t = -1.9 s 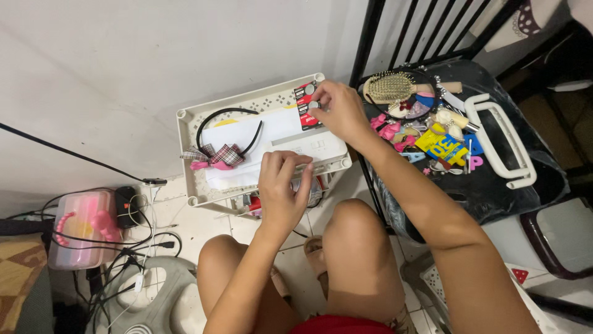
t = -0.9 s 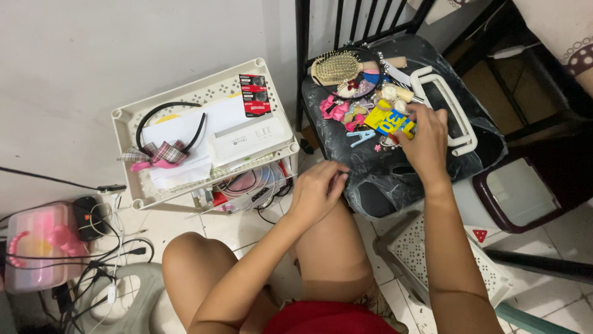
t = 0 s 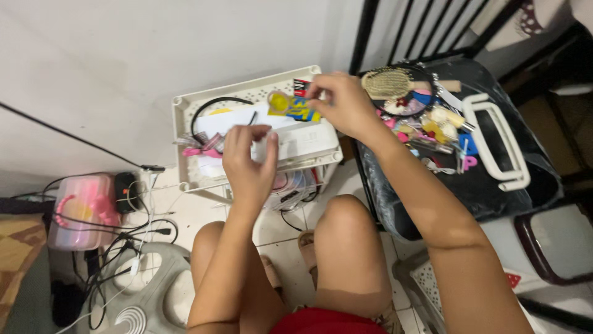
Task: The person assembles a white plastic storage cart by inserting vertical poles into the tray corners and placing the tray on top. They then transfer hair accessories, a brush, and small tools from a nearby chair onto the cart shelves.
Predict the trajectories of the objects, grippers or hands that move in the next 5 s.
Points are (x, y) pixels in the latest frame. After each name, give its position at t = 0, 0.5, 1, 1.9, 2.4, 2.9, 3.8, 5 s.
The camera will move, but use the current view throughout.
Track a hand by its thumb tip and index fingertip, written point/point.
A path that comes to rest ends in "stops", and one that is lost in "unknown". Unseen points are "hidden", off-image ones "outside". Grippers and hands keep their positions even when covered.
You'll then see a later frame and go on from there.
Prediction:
yellow and blue pouch: (293, 107) (274, 115) (269, 115) stops
black studded headband: (400, 91) (400, 91) (398, 88) (255, 104) (265, 114) stops
pink and yellow cosmetic tube: (451, 118) (451, 118) (451, 118) (451, 118) (451, 118) (451, 118) (446, 118) (474, 142)
left hand: (274, 135)/(267, 132) (273, 133)/(258, 110) (334, 155)/(332, 143) (266, 166)/(254, 156) (255, 158)/(234, 134) (323, 187)/(319, 184) (417, 162)/(388, 109) (393, 131)/(386, 122)
right hand: (313, 105)/(314, 97) (290, 102)/(293, 94) (401, 126)/(404, 108) (286, 135)/(281, 124) (288, 140)/(282, 129) (354, 113)/(352, 96) (433, 132)/(448, 101) (476, 161)/(498, 158)

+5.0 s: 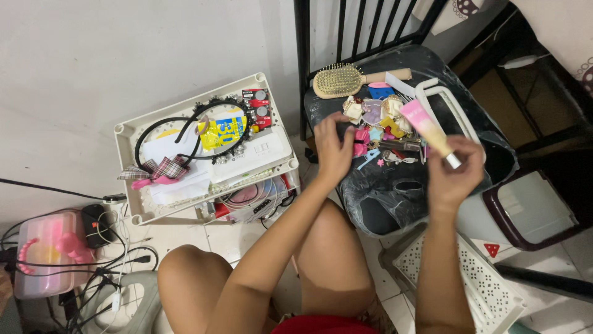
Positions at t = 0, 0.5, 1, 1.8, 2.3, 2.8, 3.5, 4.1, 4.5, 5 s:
pink and yellow cosmetic tube: (428, 131) (434, 159) (439, 158) (443, 158) (440, 155) (440, 155) (323, 160) (190, 204) (179, 201) (180, 188)
cream flower hair accessory: (356, 108) (366, 108) (379, 91) (358, 109) (350, 115) stops
small clear bottle with silver cap: (400, 146) (400, 146) (400, 146) (400, 146) (406, 142) (417, 130) (172, 199) (164, 195) (161, 188) (161, 188)
left hand: (352, 129)/(345, 120) (368, 113)/(365, 100) (364, 98)/(356, 94) (365, 133)/(363, 115) (399, 141)/(398, 135) (412, 146)/(409, 127) (178, 207)/(169, 191) (131, 207)/(130, 200) (166, 216)/(155, 207) (351, 288)/(337, 281)
right hand: (433, 149)/(452, 144) (427, 175)/(436, 174) (430, 177)/(438, 176) (434, 176)/(435, 180) (433, 176)/(437, 179) (435, 174)/(437, 183) (341, 178)/(353, 176) (197, 207)/(198, 195) (193, 209)/(186, 202) (383, 236)/(387, 229)

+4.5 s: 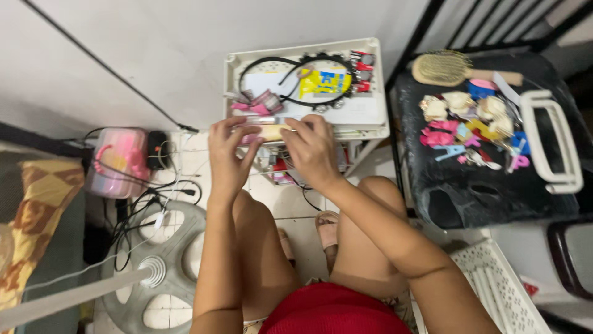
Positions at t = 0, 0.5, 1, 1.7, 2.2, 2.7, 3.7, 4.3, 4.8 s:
white perforated plastic tray: (482, 295) (482, 295) (482, 295) (523, 307) (503, 272) (330, 213) (324, 223) (336, 221) (339, 219)
white plastic pole: (505, 305) (505, 305) (505, 305) (529, 300) (533, 238) (339, 171) (419, 82) (411, 96) (406, 99)
white plastic pole: hidden hidden (504, 307) (520, 303) (521, 249) (334, 174) (338, 189) (351, 187) (355, 181)
white plastic pole: hidden hidden (494, 309) (526, 314) (541, 278) (341, 193) (338, 202) (352, 198) (356, 191)
white plastic pole: hidden hidden (484, 310) (516, 315) (525, 284) (335, 202) (331, 210) (344, 206) (349, 198)
left hand: (261, 140)/(256, 128) (412, 259)/(396, 251) (526, 266)/(523, 250) (450, 258)/(451, 238) (395, 226)/(401, 207) (233, 227)/(239, 203) (234, 234)/(243, 206) (250, 223)/(260, 202) (252, 220)/(263, 200)
right hand: (285, 142)/(283, 132) (458, 223)/(466, 217) outside outside (590, 322)/(591, 316) (364, 184)/(363, 164) (394, 107)/(400, 96) (388, 119)/(389, 114) (383, 123)/(384, 117)

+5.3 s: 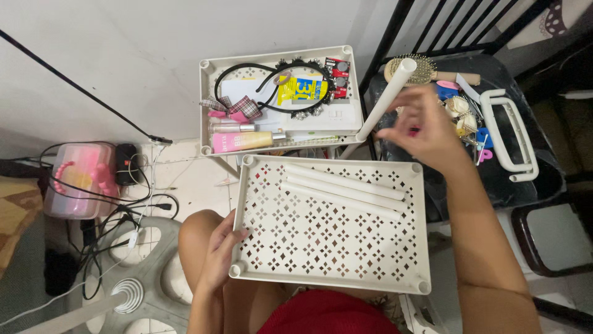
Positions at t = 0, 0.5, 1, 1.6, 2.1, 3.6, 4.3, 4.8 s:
white perforated plastic tray: (331, 223) (329, 231) (292, 244) (288, 238) (288, 234) (295, 233) (318, 247) (316, 235)
white plastic pole: (344, 182) (332, 204) (206, 133) (174, 116) (165, 110) (167, 113) (160, 124) (160, 124)
white plastic pole: (347, 192) (337, 222) (301, 227) (298, 199) (293, 191) (290, 187) (323, 212) (488, 9)
white plastic pole: (340, 200) (335, 232) (298, 236) (295, 214) (294, 223) (298, 232) (318, 259) (315, 248)
left hand: (244, 233)/(251, 210) (247, 245)/(252, 219) (208, 263)/(214, 235) (205, 258)/(211, 231) (205, 254)/(211, 226) (212, 247)/(219, 224) (234, 248)/(244, 223) (229, 239)/(239, 216)
right hand: (380, 129)/(394, 105) (323, 211)/(328, 198) (206, 138)/(204, 123) (170, 126)/(168, 101) (161, 121)/(151, 110) (135, 124)/(160, 120) (320, 217)/(327, 205) (489, 18)/(495, 10)

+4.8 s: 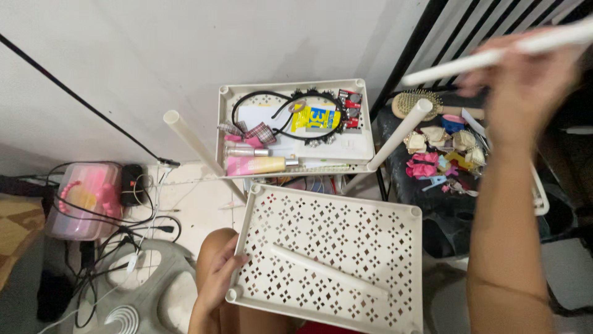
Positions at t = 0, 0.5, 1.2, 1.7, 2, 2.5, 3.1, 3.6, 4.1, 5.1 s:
white perforated plastic tray: (330, 258) (329, 251) (336, 252) (337, 257) (334, 255) (311, 253) (301, 255) (302, 257) (305, 259) (356, 220)
white plastic pole: (500, 56) (401, 33) (380, 33) (370, 41) stops
white plastic pole: (329, 272) (330, 268) (335, 272) (335, 272) (334, 273) (318, 199) (214, 48) (202, 48) (196, 54) (196, 54)
left hand: (245, 259)/(254, 237) (243, 256)/(250, 232) (251, 254)/(259, 231) (251, 257)/(259, 233) (253, 261)/(258, 236) (228, 271)/(234, 246) (220, 274)/(226, 249) (222, 272)/(228, 247) (221, 275)/(227, 250) (180, 236)/(205, 194)
right hand: (500, 62)/(505, 55) (389, 41)/(395, 35) (371, 46)/(378, 28) (398, 54)/(418, 25) (399, 193)/(404, 188) (320, 210)/(326, 203) (213, 56)/(218, 47) (205, 61)/(207, 53) (207, 71)/(214, 39) (466, 217)/(445, 167)

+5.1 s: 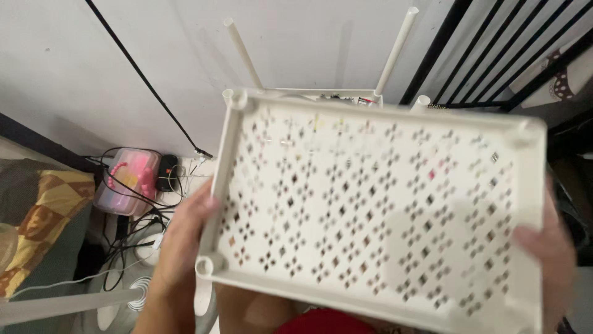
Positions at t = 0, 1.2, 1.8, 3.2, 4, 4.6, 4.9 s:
white perforated plastic tray: (371, 213) (353, 68) (350, 67) (336, 41) (335, 40) (326, 43) (326, 49)
white plastic pole: (244, 54) (228, 20) hidden hidden hidden hidden hidden
left hand: (212, 205)/(236, 174) (248, 51)/(250, 44) (164, 54)/(187, 48) (205, 74)/(214, 50) (200, 71)/(220, 55) (194, 71)/(211, 52) (194, 75)/(212, 57)
right hand: (478, 224)/(462, 177) (459, 43)/(451, 14) (458, 38)/(449, 5) (441, 23)/outside (423, 113)/(471, 79) (423, 123)/(461, 72) (429, 122)/(450, 70)

